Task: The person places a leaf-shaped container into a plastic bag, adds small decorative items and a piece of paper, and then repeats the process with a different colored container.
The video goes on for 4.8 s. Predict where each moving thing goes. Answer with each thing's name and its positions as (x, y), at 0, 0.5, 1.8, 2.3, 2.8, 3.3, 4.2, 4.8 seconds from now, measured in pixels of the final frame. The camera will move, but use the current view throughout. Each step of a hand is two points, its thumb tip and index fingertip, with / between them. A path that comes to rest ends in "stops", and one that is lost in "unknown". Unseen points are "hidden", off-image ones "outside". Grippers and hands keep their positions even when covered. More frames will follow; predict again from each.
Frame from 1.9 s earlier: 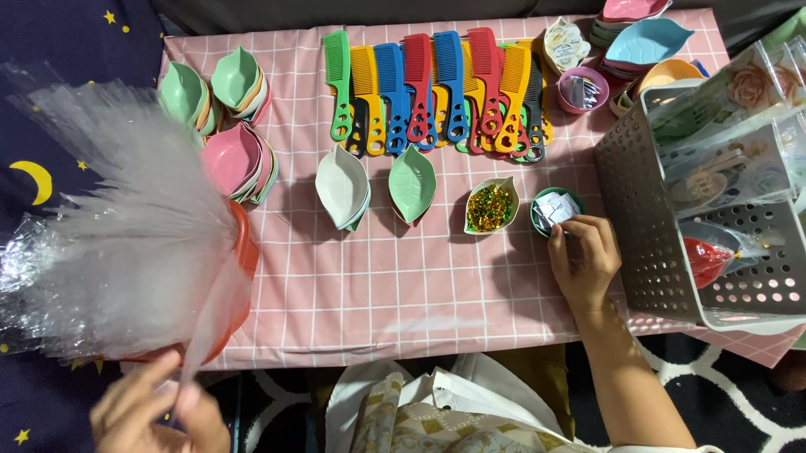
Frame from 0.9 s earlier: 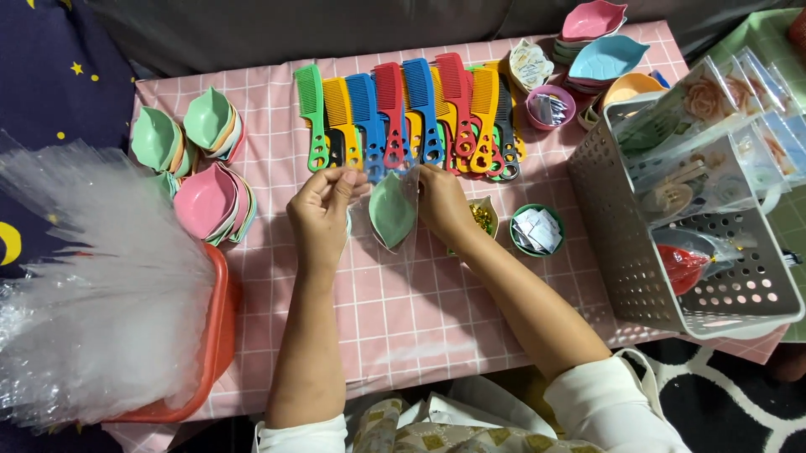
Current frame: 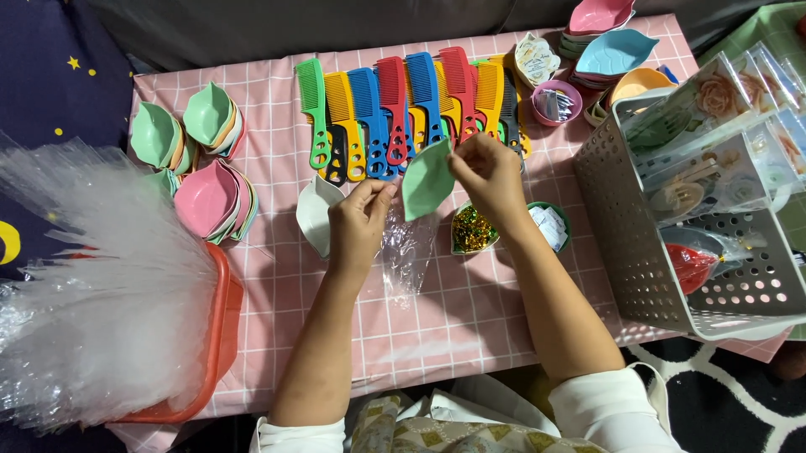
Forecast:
green leaf-shaped dish: (427, 180) (427, 179) (426, 189) (430, 191) (433, 193) (433, 196) (429, 226) (439, 230)
clear plastic bag: (405, 243) (412, 233) (413, 224) (418, 226) (421, 228) (422, 227) (426, 228) (437, 227)
small white paper label: hidden hidden hidden (551, 228) (546, 213) (440, 169) (426, 230) (432, 230)
left hand: (390, 186)/(396, 189) (408, 207)/(403, 190) (410, 210)/(412, 193) (417, 207)/(417, 191) (422, 209)/(422, 194) (417, 207)/(422, 194) (416, 202)/(425, 184) (425, 197)/(419, 177)
right hand: (447, 158)/(454, 157) (454, 160)/(455, 160) (553, 227)/(558, 215) (549, 233)/(553, 216) (556, 214)/(554, 203) (457, 165)/(445, 162) (438, 191)/(442, 186) (444, 196)/(447, 192)

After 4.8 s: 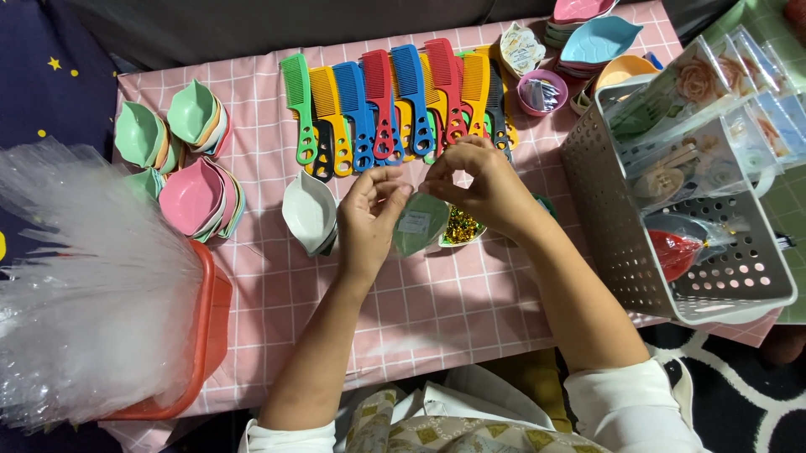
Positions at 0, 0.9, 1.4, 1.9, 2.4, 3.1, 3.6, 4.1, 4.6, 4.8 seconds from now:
green leaf-shaped dish: (419, 221) (424, 138) (421, 145) (423, 153) (426, 161) (426, 166) (416, 160) (418, 167) (417, 151) (416, 145)
clear plastic bag: (419, 219) (419, 122) (415, 131) (421, 143) (425, 150) (425, 157) (416, 152) (418, 159) (416, 143) (416, 141)
small white paper label: (414, 223) (419, 149) (415, 155) (415, 165) (416, 173) (417, 179) (407, 176) (406, 185) (404, 167) hidden
left hand: (407, 189)/(401, 169) (362, 92)/(369, 94) (370, 98)/(369, 99) (384, 101)/(387, 95) (388, 109)/(387, 102) (399, 117)/(400, 109) (388, 101)/(388, 106) (391, 112)/(391, 111) (392, 104)/(391, 104) (390, 105)/(386, 106)
right hand: (426, 187)/(429, 184) (469, 64)/(463, 75) (425, 89)/(437, 89) (420, 95)/(435, 63) (412, 96)/(416, 80) (413, 92)/(415, 67) (402, 101)/(395, 88) (400, 104)/(390, 96) (410, 94)/(404, 74) (412, 96)/(408, 79)

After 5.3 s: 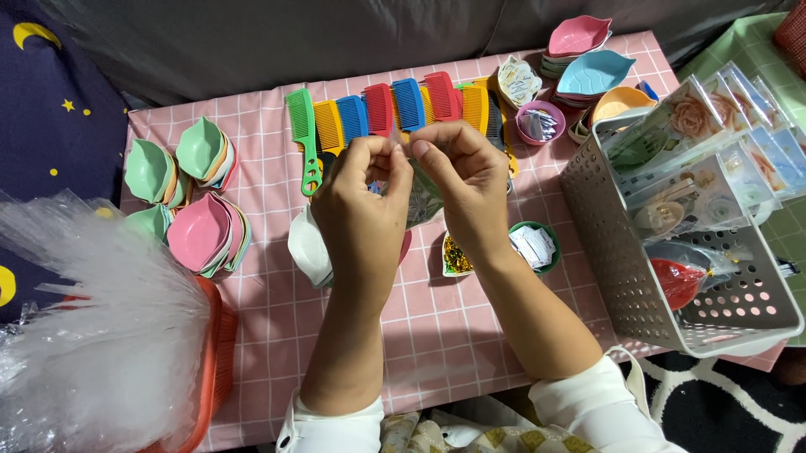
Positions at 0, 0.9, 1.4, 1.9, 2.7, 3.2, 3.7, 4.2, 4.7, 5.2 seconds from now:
green leaf-shaped dish: (422, 195) (418, 191) (418, 203) (420, 200) (426, 192) (425, 190) (443, 217) (416, 192) (387, 250) (393, 258)
clear plastic bag: (422, 191) (417, 188) (418, 200) (420, 199) (426, 190) (425, 186) (443, 211) (411, 186) (385, 246) (391, 254)
small white paper label: hidden hidden hidden hidden hidden hidden hidden (427, 215) (397, 267) (401, 274)
left hand: (396, 147)/(395, 155) (400, 151)/(398, 153) (391, 151)/(390, 158) (410, 158)/(405, 156) (410, 145)/(412, 147) (411, 147)/(417, 133) (454, 159)/(479, 156) (371, 140)/(401, 134) (348, 202)/(366, 201) (365, 209)/(382, 214)
right hand: (411, 144)/(406, 136) (411, 139)/(394, 142) (407, 143)/(399, 142) (406, 144)/(399, 143) (421, 141)/(415, 141) (421, 142)/(416, 138) (454, 132)/(452, 138) (463, 205)/(451, 204) (461, 235)/(462, 230) (467, 247)/(474, 244)

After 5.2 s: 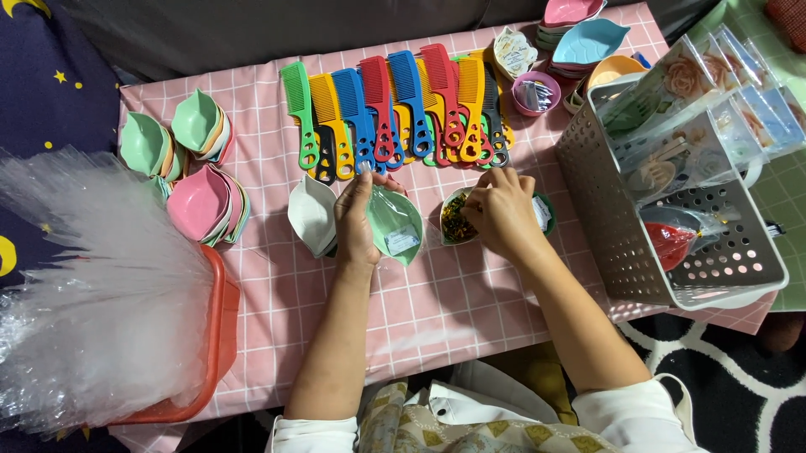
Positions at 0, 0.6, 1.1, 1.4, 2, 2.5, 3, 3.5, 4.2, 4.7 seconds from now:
green leaf-shaped dish: (394, 224) (413, 236) (424, 251) (426, 252) (407, 234) (406, 237) (409, 238) (407, 228) (426, 239) (422, 233)
clear plastic bag: (392, 220) (412, 232) (424, 248) (425, 250) (407, 231) (405, 234) (409, 236) (406, 227) (424, 236) (422, 230)
small white paper label: (402, 240) (414, 254) (419, 268) (420, 268) (402, 246) (400, 249) (400, 249) (400, 239) (413, 243) (421, 246)
gold twist tie: hidden (472, 203) (452, 208) (447, 215) (422, 191) (426, 191) (432, 198) (438, 187) (418, 201) (414, 204)
left hand: (365, 175)/(383, 181) (399, 181)/(412, 193) (430, 195)/(439, 209) (443, 201)/(449, 217) (418, 190)/(430, 199) (417, 193)/(428, 206) (426, 205)/(432, 218) (412, 193)/(422, 203) (419, 201)/(426, 204) (409, 206)/(409, 200)
right hand: (466, 217)/(473, 214) (473, 206)/(473, 200) (455, 220)/(466, 208) (444, 219)/(455, 211) (425, 198)/(423, 201) (447, 177)/(445, 177) (437, 186)/(436, 202) (447, 179)/(450, 183) (416, 206)/(427, 205) (418, 204)/(418, 200)

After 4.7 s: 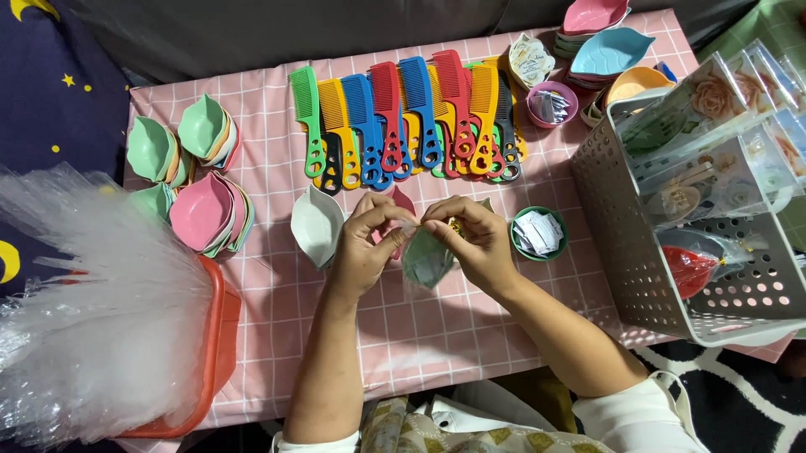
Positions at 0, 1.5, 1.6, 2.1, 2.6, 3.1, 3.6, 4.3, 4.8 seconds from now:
green leaf-shaped dish: (427, 255) (434, 237) (434, 239) (439, 238) (444, 240) (448, 265) (449, 266) (445, 264) (442, 262)
clear plastic bag: (427, 253) (434, 237) (434, 239) (437, 240) (441, 241) (446, 265) (447, 266) (443, 264) (441, 261)
small white paper label: (426, 269) hidden hidden hidden hidden (447, 280) (448, 276) stops
gold twist tie: (419, 225) (433, 219) (433, 219) (426, 212) (429, 217) (441, 228) (443, 229) (429, 230) (428, 228)
left hand: (414, 226)/(415, 220) (426, 224)/(430, 224) (425, 223)/(429, 223) (417, 216)/(419, 210) (423, 223)/(426, 222) (433, 231)/(438, 235) (435, 234)/(441, 238) (423, 220)/(410, 206) (423, 216)/(417, 213)
right hand: (423, 225)/(424, 222) (440, 214)/(435, 216) (440, 215)/(435, 214) (436, 214)/(433, 216) (437, 215)/(437, 217) (439, 216)/(439, 216) (439, 219)/(438, 220) (425, 240)/(424, 228) (420, 239)/(420, 219)

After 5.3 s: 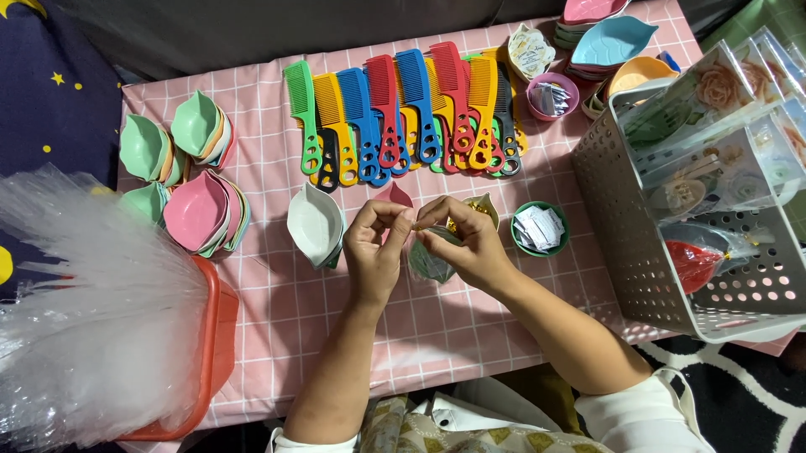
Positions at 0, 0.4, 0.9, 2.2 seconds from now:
left hand: (410, 209)/(408, 210) (404, 207)/(409, 199) (423, 213)/(423, 209) (376, 201)/(383, 182)
right hand: (416, 237)/(417, 228) (420, 232)/(419, 219) (428, 214)/(424, 206) (440, 224)/(435, 219)

